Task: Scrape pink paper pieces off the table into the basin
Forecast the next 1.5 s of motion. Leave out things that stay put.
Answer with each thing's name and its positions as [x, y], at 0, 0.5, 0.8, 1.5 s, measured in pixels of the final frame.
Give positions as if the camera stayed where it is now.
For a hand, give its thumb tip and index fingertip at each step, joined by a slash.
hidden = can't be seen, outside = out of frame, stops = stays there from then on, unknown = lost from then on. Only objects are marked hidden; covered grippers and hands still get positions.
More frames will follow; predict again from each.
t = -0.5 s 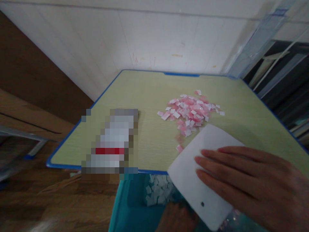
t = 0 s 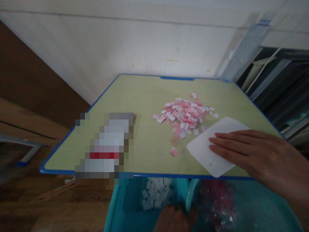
white plastic scraper card: [217, 146] [212, 161] [201, 150] [210, 158]
right hand: [242, 155]/[213, 148] [234, 167]/[206, 163] [217, 156]/[197, 155] [235, 154]/[211, 159]

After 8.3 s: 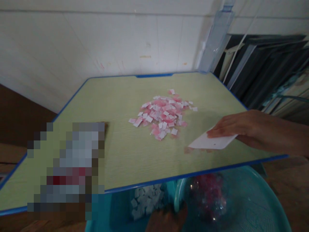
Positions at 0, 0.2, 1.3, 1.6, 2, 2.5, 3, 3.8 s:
white plastic scraper card: [212, 139] [201, 129] [204, 135] [184, 145] [216, 137] [224, 111] [203, 124] [206, 143]
small bunch of pink paper pieces: [200, 150] [200, 150] [200, 150] [200, 150] [197, 154] [204, 147] [204, 147] [213, 156]
right hand: [227, 132]/[208, 139] [219, 125]/[200, 131] [216, 127]/[198, 135] [194, 144]/[181, 145] [229, 129]/[210, 140] [218, 110]/[219, 110] [200, 124]/[196, 121] [211, 136]/[200, 133]

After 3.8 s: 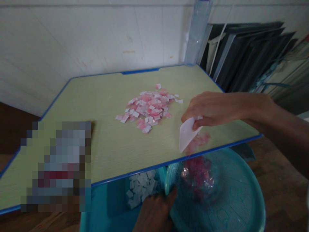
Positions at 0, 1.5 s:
white plastic scraper card: [189, 132] [217, 117]
small bunch of pink paper pieces: [197, 143] [204, 145]
right hand: [193, 125]/[183, 124] [213, 118]/[211, 116]

